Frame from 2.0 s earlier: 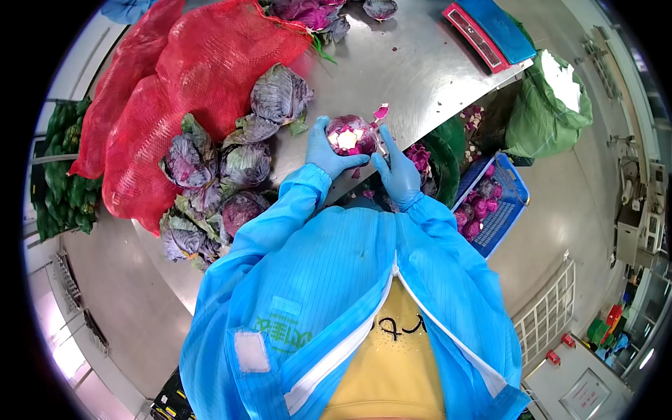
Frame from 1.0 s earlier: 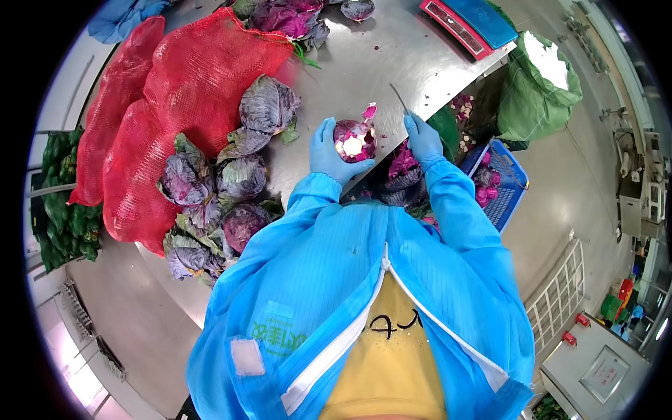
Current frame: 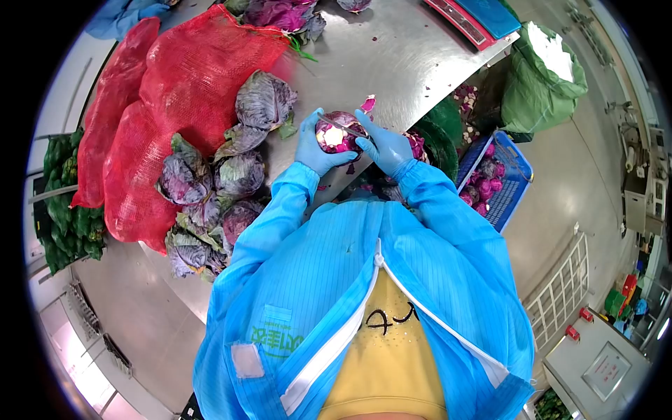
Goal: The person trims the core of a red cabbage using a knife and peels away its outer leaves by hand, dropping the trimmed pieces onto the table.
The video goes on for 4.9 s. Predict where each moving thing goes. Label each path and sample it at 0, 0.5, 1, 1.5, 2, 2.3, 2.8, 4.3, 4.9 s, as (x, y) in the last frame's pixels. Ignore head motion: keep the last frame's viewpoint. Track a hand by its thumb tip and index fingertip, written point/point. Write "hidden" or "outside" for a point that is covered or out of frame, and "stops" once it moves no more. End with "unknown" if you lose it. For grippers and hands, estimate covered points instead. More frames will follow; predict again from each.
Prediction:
trimmed red cabbage head: (340, 133) (339, 133) (338, 139) (339, 144) (336, 145) (325, 144) (329, 142) (331, 137) (341, 140)
small knife: (355, 124) (350, 123) (334, 119) (414, 134) (366, 131) (411, 141) (355, 127) hidden (339, 107)
large cupped purple cabbage leaf: hidden hidden hidden hidden hidden (386, 136) (404, 141) stops
left hand: (352, 156)/(317, 113) (354, 158)/(321, 114) (350, 164)/(319, 116) (349, 172)/(320, 121) (347, 173)/(318, 121) (335, 168)/(301, 125) (339, 167)/(306, 122) (336, 159)/(304, 120) (326, 152)/(303, 129)
right hand: (359, 140)/(362, 111) (356, 132)/(359, 112) (344, 131)/(350, 113) (401, 134)/(418, 125) (360, 135)/(365, 128) (405, 147)/(406, 145) (352, 148)/(360, 133) (308, 385)/(293, 368) (334, 118)/(337, 101)

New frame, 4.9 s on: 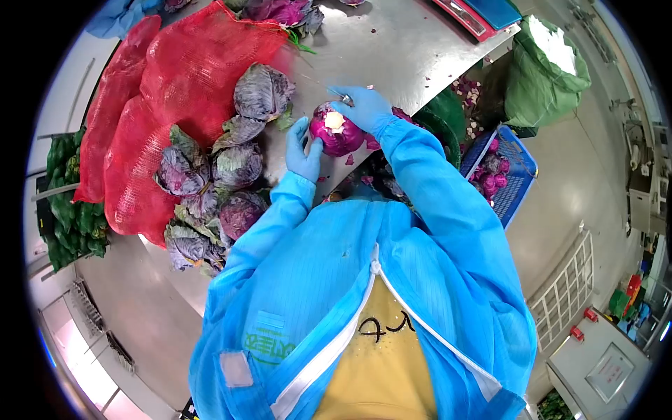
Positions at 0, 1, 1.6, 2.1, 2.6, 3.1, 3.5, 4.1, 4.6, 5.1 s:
trimmed red cabbage head: (338, 129) (343, 129) (355, 130) (345, 143) (344, 141) (351, 139) (346, 145) (345, 144) (336, 138) (329, 137)
small knife: (336, 96) (357, 132) (414, 127) (449, 126) (367, 111) (377, 123) (410, 122) (371, 127) (403, 138) (419, 140)
curled purple cabbage leaf: hidden hidden hidden hidden hidden hidden hidden (362, 109) (393, 121) (404, 140)
left hand: (323, 142)/(300, 119) (355, 155)/(316, 108) (366, 159)/(329, 112) (359, 174)/(324, 125) (359, 171)/(321, 122) (364, 168)/(331, 117) (359, 177)/(327, 127) (357, 173)/(323, 125) (356, 161)/(310, 125) (343, 157)/(305, 117)
right hand: (330, 106)/(334, 90) (363, 146)/(371, 119) (385, 119)/(386, 117) (426, 132)/(433, 132) (359, 131)/(367, 124) (372, 122)/(379, 123) (404, 124)/(408, 124) (363, 131)/(371, 125) (394, 137)/(400, 135) (407, 136)/(418, 131)

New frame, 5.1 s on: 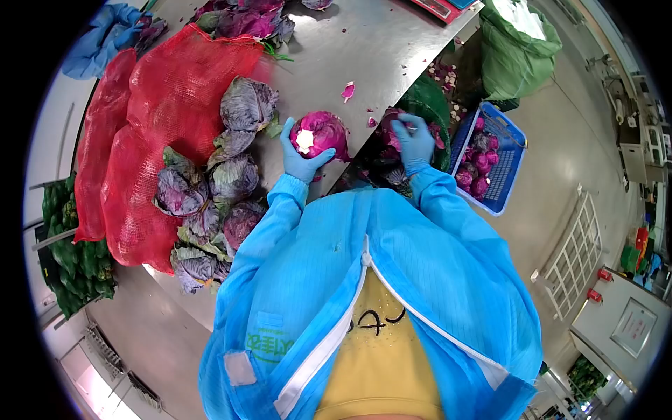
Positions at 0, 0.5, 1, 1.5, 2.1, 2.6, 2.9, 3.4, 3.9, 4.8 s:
trimmed red cabbage head: (319, 135) (313, 144) (306, 155) (325, 134) (334, 133) (340, 127) (343, 126) (350, 129) (346, 127) (356, 125)
small knife: (406, 125) (335, 108) (353, 130) (402, 122) (343, 129) (349, 123) (351, 118) (364, 118) (358, 119) (365, 111)
rounded purple cabbage leaf: hidden hidden (344, 142) (387, 120) (395, 116) stops
left hand: (336, 153)/(292, 121) (326, 168)/(282, 130) (305, 153)/(287, 152) (331, 142)/(304, 112) (347, 164)/(312, 114) (357, 152)/(319, 110) (358, 147)/(319, 109) (366, 153)/(324, 110) (367, 146)/(321, 109) (370, 150)/(336, 104)
right hand: (394, 123)/(403, 117) (334, 127)/(339, 123) (348, 133)/(348, 127) (394, 123)/(401, 108) (355, 138)/(354, 110) (359, 134)/(362, 109) (360, 128)/(363, 107) (369, 114)/(370, 108) (362, 129)/(369, 112) (373, 118)/(376, 113)

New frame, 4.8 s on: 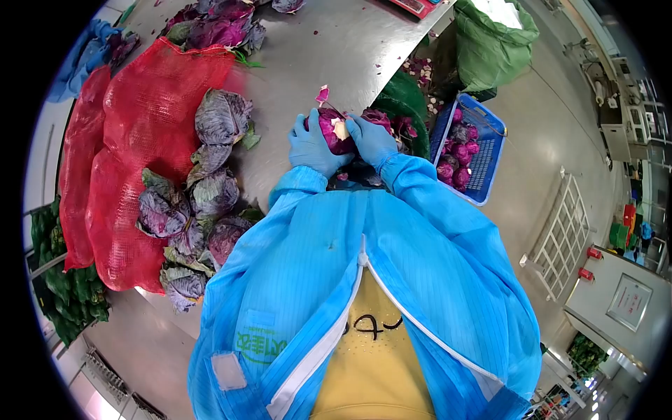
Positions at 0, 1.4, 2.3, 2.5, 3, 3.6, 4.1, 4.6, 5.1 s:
trimmed red cabbage head: (332, 130) (298, 148) (301, 141) (303, 141) (303, 137) (293, 139) (287, 137) (286, 137) (285, 142)
small knife: (340, 114) (298, 128) (321, 128) (321, 126) (328, 129) (328, 128) (318, 135) (320, 132) (345, 99)
left hand: (349, 155)/(311, 110) (315, 176)/(278, 132) (316, 166)/(282, 124) (317, 165)/(283, 122) (317, 161)/(284, 122) (299, 151)/(261, 132) (298, 136)/(260, 134) (296, 135)/(258, 134) (267, 142)/(273, 139)
right hand: (349, 122)/(352, 115) (314, 154)/(311, 134) (317, 142)/(317, 126) (317, 143)/(316, 127) (326, 144)/(323, 130) (308, 144)/(325, 112) (302, 143)/(313, 114) (305, 144)/(309, 120) (336, 100)/(343, 98)

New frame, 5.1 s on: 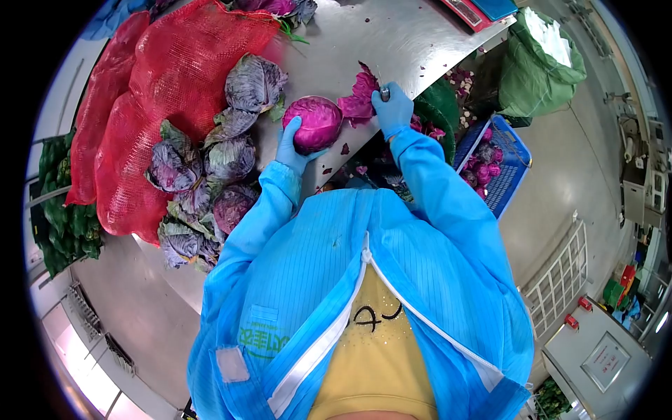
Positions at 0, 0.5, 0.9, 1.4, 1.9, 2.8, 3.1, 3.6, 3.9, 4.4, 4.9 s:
trimmed red cabbage head: (313, 123) (319, 126) (321, 131) (317, 127) (312, 127) (314, 129) (320, 131) (319, 135) (324, 138) (323, 143) (332, 129)
small knife: (383, 93) (368, 96) (347, 100) (355, 117) (327, 121) (342, 115) (355, 115) (358, 105) (349, 107) (351, 123) (338, 106)
torn purple cabbage leaf: (360, 96) (375, 63) stops
left hand: (296, 119)/(302, 117) (298, 123)/(307, 116) (301, 133)/(304, 114) (306, 134)/(301, 105) (323, 129)/(289, 114) (325, 136)/(292, 113) (333, 140)/(296, 110) (330, 152)/(298, 113) (334, 161)/(304, 115) (333, 169)/(296, 125) (348, 149)/(307, 111)
right hand: (373, 93)/(382, 92) (356, 109)/(368, 84) (355, 119)/(358, 110) (342, 134)/(339, 104) (340, 134)/(341, 119) (332, 131)/(336, 105) (352, 118)/(356, 110) (338, 112)/(349, 92) (339, 127)/(349, 112) (341, 130)/(346, 114) (354, 122)/(355, 110)

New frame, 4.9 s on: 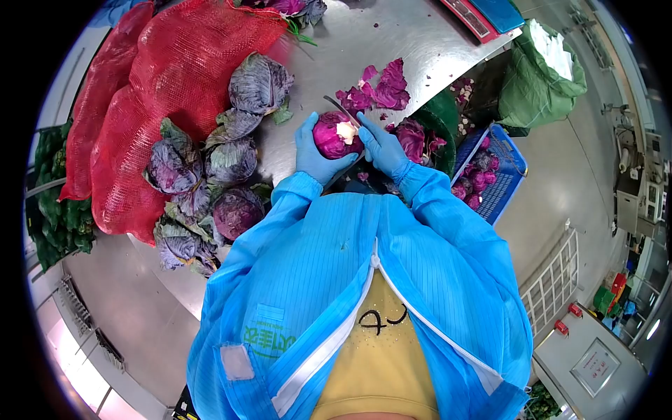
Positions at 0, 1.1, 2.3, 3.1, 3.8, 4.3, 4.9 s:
trimmed red cabbage head: (338, 135) (352, 129) (322, 157) (316, 153) (309, 147) (309, 146) (309, 142)
small knife: (344, 112) (356, 111) (335, 107) (374, 118) (338, 126) (329, 120) (330, 101)
left hand: (353, 156)/(313, 116) (364, 152)/(328, 108) (328, 184)/(299, 139) (331, 183)/(289, 139) (321, 174)/(284, 132) (319, 173)/(283, 130) (319, 165)/(285, 126)
right hand: (360, 130)/(361, 118) (367, 124)/(368, 117) (335, 129)/(341, 130) (363, 123)/(368, 122) (331, 146)/(328, 125) (328, 143)/(323, 122) (337, 134)/(339, 127)

